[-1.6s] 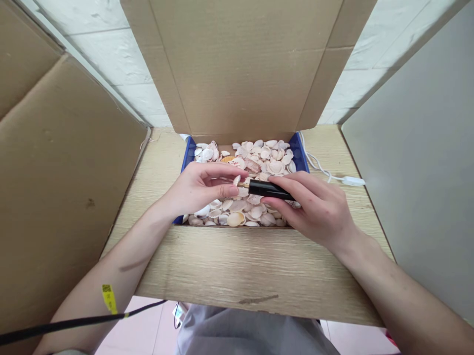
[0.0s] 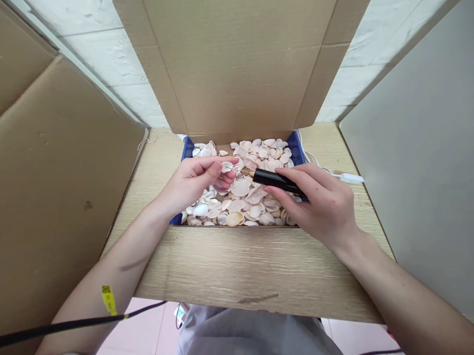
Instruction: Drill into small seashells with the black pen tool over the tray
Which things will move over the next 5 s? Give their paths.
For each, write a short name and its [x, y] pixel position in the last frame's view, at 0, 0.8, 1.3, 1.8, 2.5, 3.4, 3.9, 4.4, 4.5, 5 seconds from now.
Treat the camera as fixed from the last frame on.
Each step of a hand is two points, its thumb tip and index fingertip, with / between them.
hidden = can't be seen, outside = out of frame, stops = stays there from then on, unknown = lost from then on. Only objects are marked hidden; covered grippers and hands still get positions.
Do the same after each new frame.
small white seashell: [227, 168] [231, 176] [231, 178] [231, 176] [231, 178] [231, 178] [230, 180] [230, 176] [230, 177] [231, 182]
left hand: [228, 164]/[238, 161] [236, 176]/[242, 172] [237, 181]/[243, 174] [237, 179]/[242, 171] [236, 182]/[242, 173] [237, 182]/[242, 173] [238, 184]/[243, 176] [237, 179]/[241, 172] [237, 180]/[242, 174] [240, 186]/[243, 179]
right hand: [269, 187]/[273, 175] [279, 182]/[274, 169] [271, 184]/[275, 173] [268, 187]/[276, 175] [269, 185]/[278, 174] [275, 185]/[276, 172] [270, 186]/[279, 177] [267, 190]/[274, 179] [268, 190]/[271, 178] [273, 185]/[273, 172]

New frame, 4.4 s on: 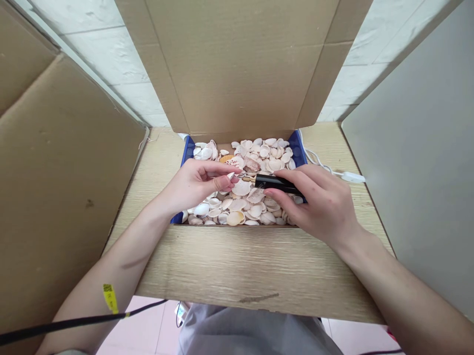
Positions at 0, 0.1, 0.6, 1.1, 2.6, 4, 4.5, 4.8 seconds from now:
black pen drill: [278, 183] [278, 183] [281, 179] [280, 185] [276, 189] [271, 193] [274, 190] [274, 190]
small white seashell: [231, 176] [232, 176] [233, 181] [230, 175] [232, 187] [239, 185] [239, 184] [236, 183]
left hand: [238, 179]/[243, 172] [238, 179]/[243, 174] [241, 186]/[244, 178] [238, 183]/[241, 169] [242, 183]/[231, 203] [242, 183]/[242, 185] [241, 189]/[243, 183] [243, 192]/[245, 178]
right hand: [268, 190]/[275, 179] [270, 190]/[273, 177] [274, 185]/[275, 171] [268, 188]/[276, 180] [266, 197]/[273, 182] [262, 201]/[268, 184] [265, 197]/[269, 183] [265, 196]/[270, 183]

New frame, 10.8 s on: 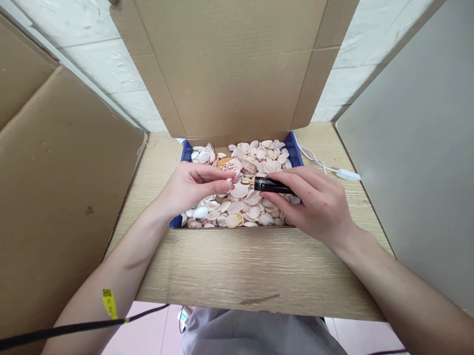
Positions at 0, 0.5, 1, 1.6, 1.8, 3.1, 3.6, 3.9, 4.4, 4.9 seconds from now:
black pen drill: [277, 186] [276, 187] [274, 191] [274, 192] [274, 193] [272, 195] [273, 191] [273, 191] [273, 196] [273, 196]
small white seashell: [229, 182] [235, 187] [236, 187] [236, 187] [236, 187] [235, 191] [236, 187] stops
left hand: [236, 186]/[236, 175] [240, 195]/[241, 182] [240, 195]/[242, 180] [242, 195]/[244, 180] [241, 197]/[243, 181] [240, 197]/[239, 186] [236, 192]/[241, 182] [238, 192]/[241, 181] [237, 195]/[240, 184] [240, 193]/[241, 181]
right hand: [266, 191]/[269, 179] [264, 192]/[266, 181] [261, 196]/[266, 186] [261, 197]/[265, 186] [261, 198]/[265, 186] [259, 203]/[264, 188] [261, 199]/[265, 184] [260, 199]/[265, 184] [258, 207]/[262, 190] [260, 203]/[262, 188]

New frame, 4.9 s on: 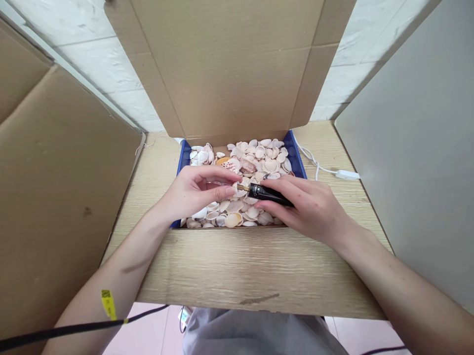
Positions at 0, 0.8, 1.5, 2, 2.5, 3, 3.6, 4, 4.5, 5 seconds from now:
black pen drill: [272, 195] [271, 194] [270, 194] [269, 192] [269, 193] [269, 193] [273, 187] stops
small white seashell: [236, 187] [236, 190] [234, 189] [233, 187] [233, 187] [233, 188] [228, 176] [220, 165] [226, 171] [228, 176]
left hand: [238, 192]/[240, 181] [238, 195]/[242, 183] [240, 201]/[245, 184] [241, 198]/[243, 184] [240, 196]/[241, 185] [241, 199]/[247, 185] [235, 186]/[239, 171] [226, 169]/[229, 158] [228, 173]/[235, 162] [231, 176]/[237, 168]
right hand: [259, 203]/[261, 188] [259, 203]/[262, 188] [259, 202]/[260, 186] [258, 199]/[262, 185] [259, 200]/[261, 185] [259, 201]/[261, 186] [261, 195]/[264, 181] [263, 192]/[266, 180] stops

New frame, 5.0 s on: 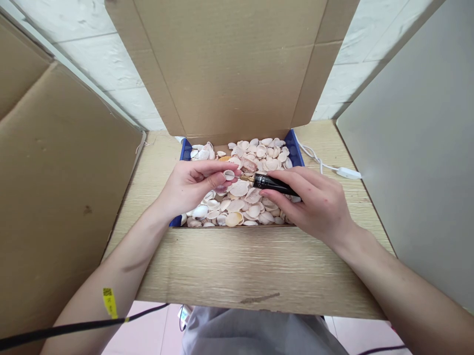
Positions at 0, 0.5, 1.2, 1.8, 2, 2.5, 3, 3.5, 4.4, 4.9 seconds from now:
small white seashell: [229, 175] [232, 184] [230, 185] [232, 188] [233, 187] [233, 185] [233, 188] [233, 191] [235, 196] [234, 192]
left hand: [232, 175]/[238, 167] [237, 187]/[242, 180] [235, 187]/[239, 183] [239, 192]/[242, 184] [239, 192]/[242, 183] [239, 191]/[243, 180] [238, 193]/[242, 183] [239, 197]/[244, 187] [237, 200]/[246, 192] [239, 198]/[244, 187]
right hand: [265, 191]/[267, 178] [271, 184]/[267, 173] [267, 192]/[266, 184] [267, 188]/[267, 174] [268, 186]/[269, 174] [266, 189]/[268, 177] [264, 191]/[266, 178] [267, 189]/[266, 177] [264, 195]/[262, 182] [261, 197]/[265, 183]

